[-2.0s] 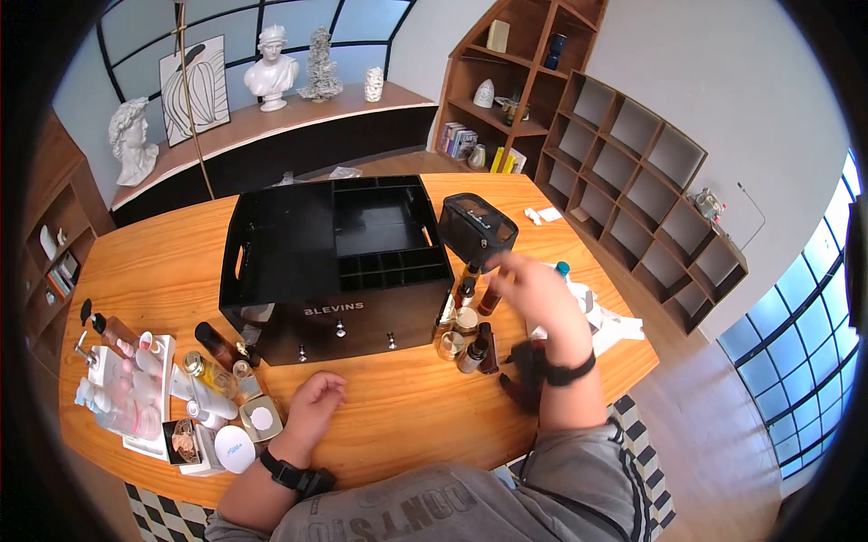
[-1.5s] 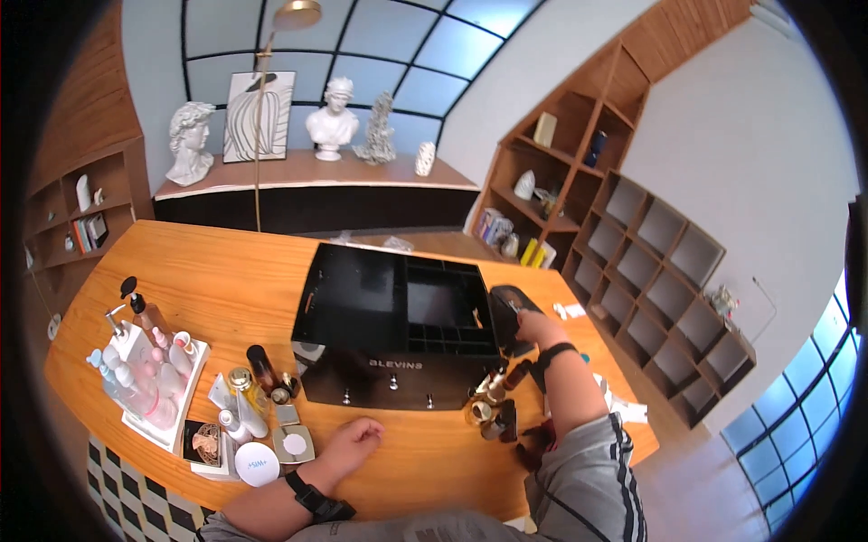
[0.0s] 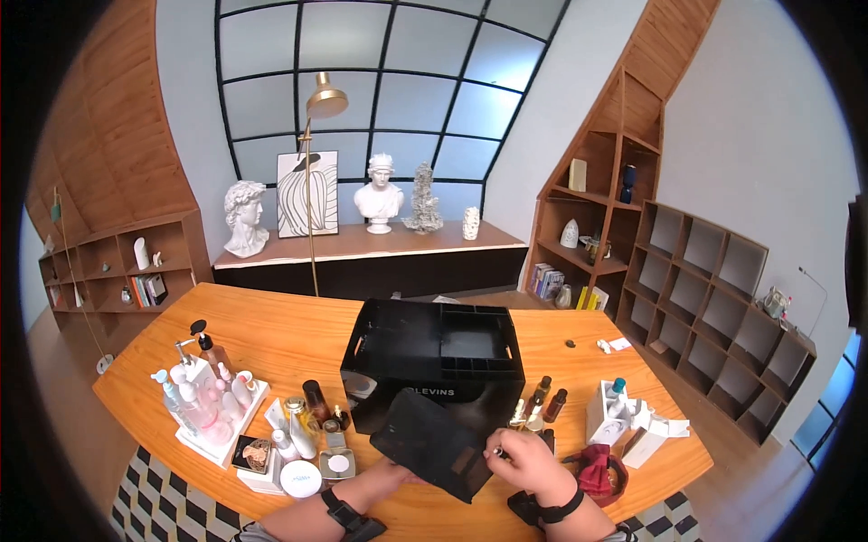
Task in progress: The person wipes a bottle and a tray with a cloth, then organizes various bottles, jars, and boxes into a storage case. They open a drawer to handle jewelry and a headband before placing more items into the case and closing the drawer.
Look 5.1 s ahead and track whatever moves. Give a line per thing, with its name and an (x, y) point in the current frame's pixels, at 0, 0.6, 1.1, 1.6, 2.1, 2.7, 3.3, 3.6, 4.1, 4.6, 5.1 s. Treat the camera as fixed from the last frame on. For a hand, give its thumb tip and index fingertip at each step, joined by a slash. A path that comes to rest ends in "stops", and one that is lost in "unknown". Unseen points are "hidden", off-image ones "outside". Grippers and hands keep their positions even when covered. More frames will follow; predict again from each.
black mesh cosmetic bag: (433, 444) (464, 484) (444, 480) (453, 470) (461, 481) (458, 471) (445, 474) (453, 479) (442, 497) (470, 457) (461, 467)
left hand: (423, 460)/(435, 460) (459, 456)/(468, 435) (447, 460)/(453, 446) (443, 462)/(447, 453) (433, 468)/(430, 460) (440, 479)/(451, 460) (407, 482)/(415, 479) (402, 477)/(392, 482) (399, 493)/(391, 491) (401, 463)/(422, 450) (399, 455)/(393, 446)
right hand: (487, 457)/(492, 451) (481, 464)/(481, 454) (469, 463)/(477, 455) (474, 464)/(477, 457) (495, 431)/(494, 430) (488, 449)/(492, 446) (490, 454)/(491, 452) (506, 428)/(505, 425) (481, 439)/(477, 437) (530, 413)/(529, 413) (518, 423)/(520, 422)

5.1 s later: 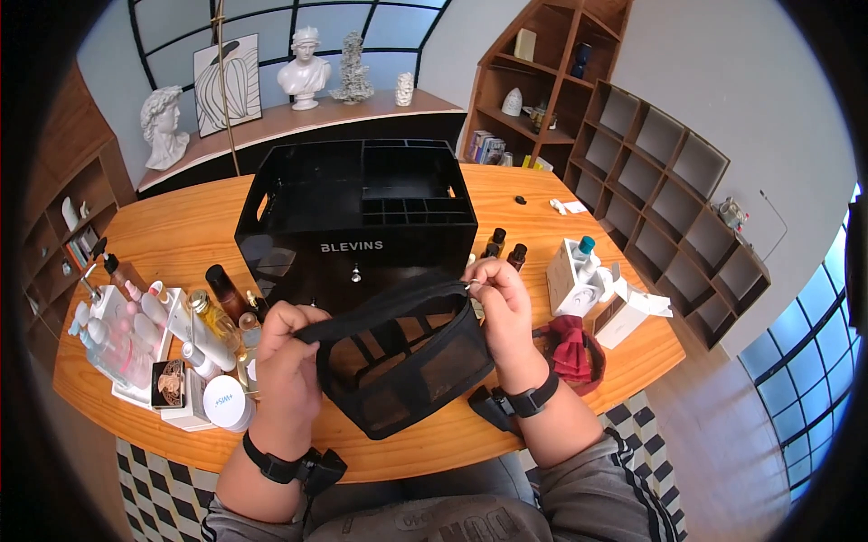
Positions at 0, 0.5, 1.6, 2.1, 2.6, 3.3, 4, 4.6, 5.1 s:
black mesh cosmetic bag: (403, 355) (401, 347) (393, 368) (386, 378) (377, 377) (397, 366) (406, 363) stops
amber bottle with black cap: (490, 252) (490, 252) (490, 252) (490, 252) (490, 252) (490, 252) (490, 252) (488, 265) (507, 259)
left hand: (314, 348)/(303, 335) (308, 355)/(294, 344) (358, 367)/(359, 358) (388, 398)/(398, 391) (357, 386)/(366, 370) (333, 313)/(304, 272) (344, 307)/(362, 312) stops
right hand: (474, 285)/(476, 284) (461, 288)/(460, 286) (434, 317)/(441, 313) (417, 376)/(426, 369) (415, 350)/(414, 331) (441, 295)/(431, 279) (495, 245)/(493, 232) (497, 261)/(492, 253) (538, 268)/(530, 242)

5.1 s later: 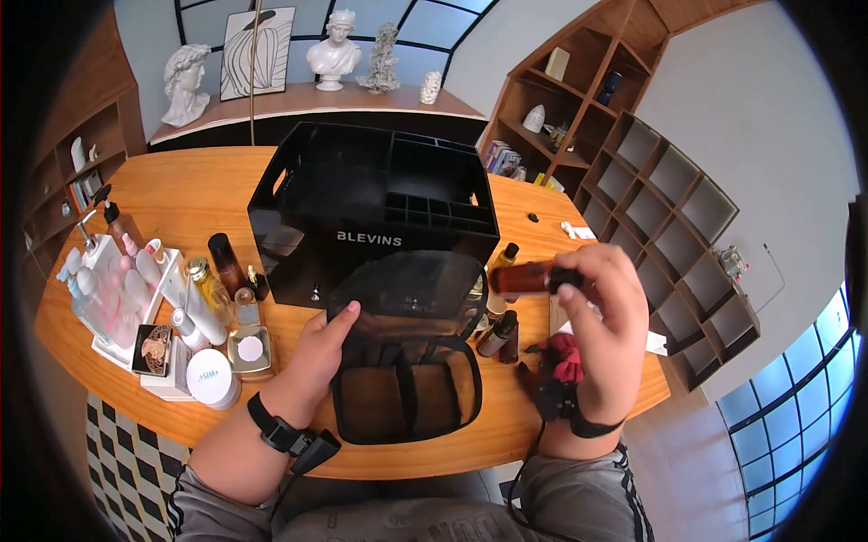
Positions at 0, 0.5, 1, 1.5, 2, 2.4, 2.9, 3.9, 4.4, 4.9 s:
amber bottle with black cap: (533, 279) (422, 365) stops
dark bottle with silver label: (496, 335) (496, 335) (496, 335) (498, 328) (477, 369) (452, 367) stops
reddish amber bottle with black cap: (531, 282) (531, 282) (531, 282) (531, 282) (531, 282) (531, 282) (521, 284) (519, 301) (466, 401) (438, 398)
right hand: (561, 293)/(559, 266) (440, 369)/(422, 357) (508, 314)/(504, 297) (511, 318)/(513, 309) (485, 363)/(482, 344) (476, 346)/(468, 333) (533, 278)/(535, 260) (550, 291)/(559, 279) (474, 397)/(468, 383) (487, 338)/(484, 333)

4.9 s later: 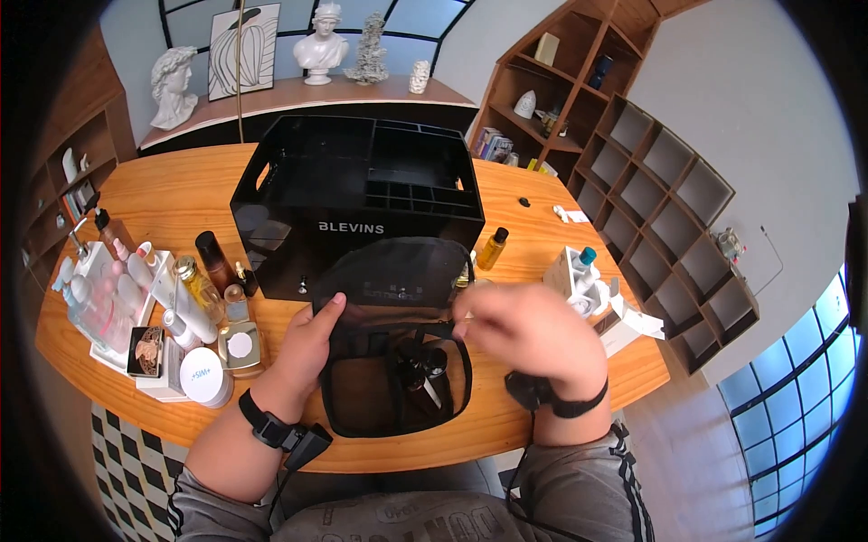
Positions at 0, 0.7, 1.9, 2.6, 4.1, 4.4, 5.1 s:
yellow bottle with black cap: (492, 249) (492, 249) (492, 249) (490, 249) (367, 389) (372, 394) (381, 391)
right hand: (472, 325)/(470, 319) (431, 378)/(417, 364) (437, 388)/(439, 375) (505, 249)/(510, 244) (389, 390)/(368, 377) (397, 398)/(370, 384) (493, 314)/(498, 303)

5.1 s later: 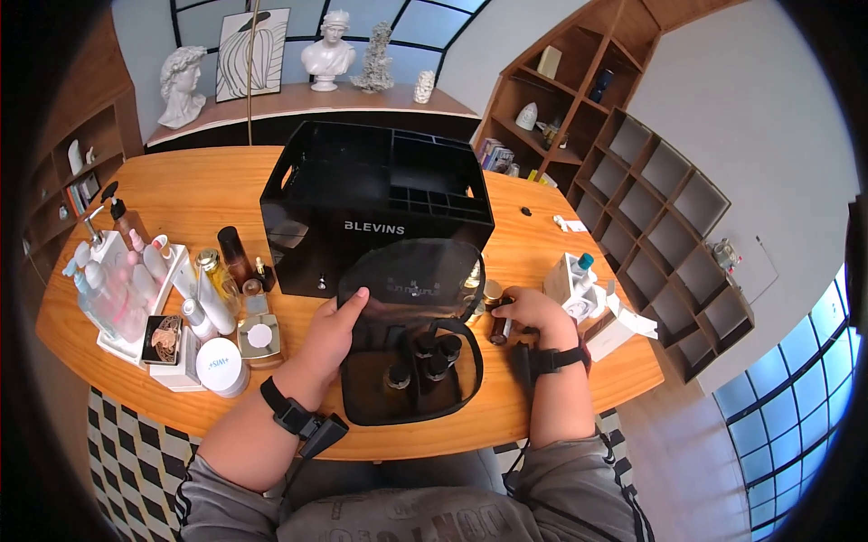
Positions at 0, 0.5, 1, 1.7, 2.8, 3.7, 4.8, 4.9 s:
black mesh cosmetic bag: (411, 351) (405, 350) (407, 345) (406, 343) (412, 373) stops
slim dark brown bottle: (500, 321) (548, 256) hidden hidden hidden hidden hidden hidden
left hand: (361, 288)/(379, 303) (362, 288)/(379, 303) (362, 288)/(380, 303) (363, 288)/(379, 302) (350, 289)/(384, 315) (451, 326)/(435, 325) (448, 347)/(430, 340) (446, 347)/(428, 340)
right hand: (497, 313)/(501, 304) (552, 260)/(563, 240) (377, 400)/(357, 380) (376, 407)/(358, 396) (461, 319)/(445, 312) (464, 327)/(446, 326) (461, 337)/(447, 336) (461, 338)/(447, 338)

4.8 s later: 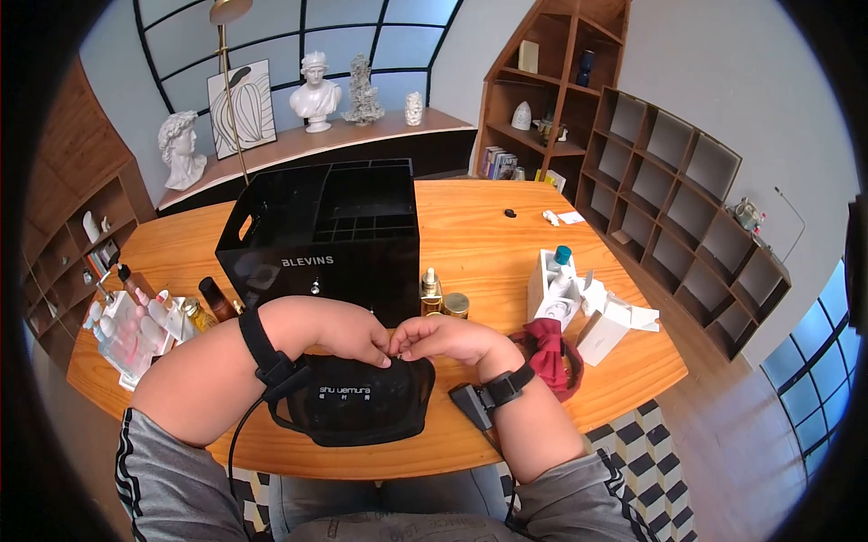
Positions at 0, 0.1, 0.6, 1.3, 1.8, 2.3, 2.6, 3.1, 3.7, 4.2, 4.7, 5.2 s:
black mesh cosmetic bag: (357, 398) (357, 398) (357, 399) (334, 379) (359, 411) (369, 417) (359, 395) (352, 397) (352, 398) (340, 386) (336, 387) (319, 386)
left hand: (387, 368)/(378, 362) (385, 368)/(376, 362) (390, 367)/(387, 362) (337, 326)/(332, 323) (315, 369)/(304, 371) (373, 359)/(366, 356) (328, 339)/(319, 338) (309, 370)/(294, 368) (377, 342)/(377, 343) (326, 322)/(331, 324) (314, 322)/(315, 327) (311, 321)/(309, 325)
right hand: (403, 357)/(392, 357) (403, 358)/(392, 359) (402, 355)/(398, 352) (408, 359)/(405, 354) (397, 350)/(399, 346) (397, 355)/(398, 351) (401, 362)/(401, 359) (406, 349)/(407, 346) (405, 350)/(406, 346) (402, 350)/(402, 348) (400, 352)/(398, 351) (391, 385)/(379, 381)

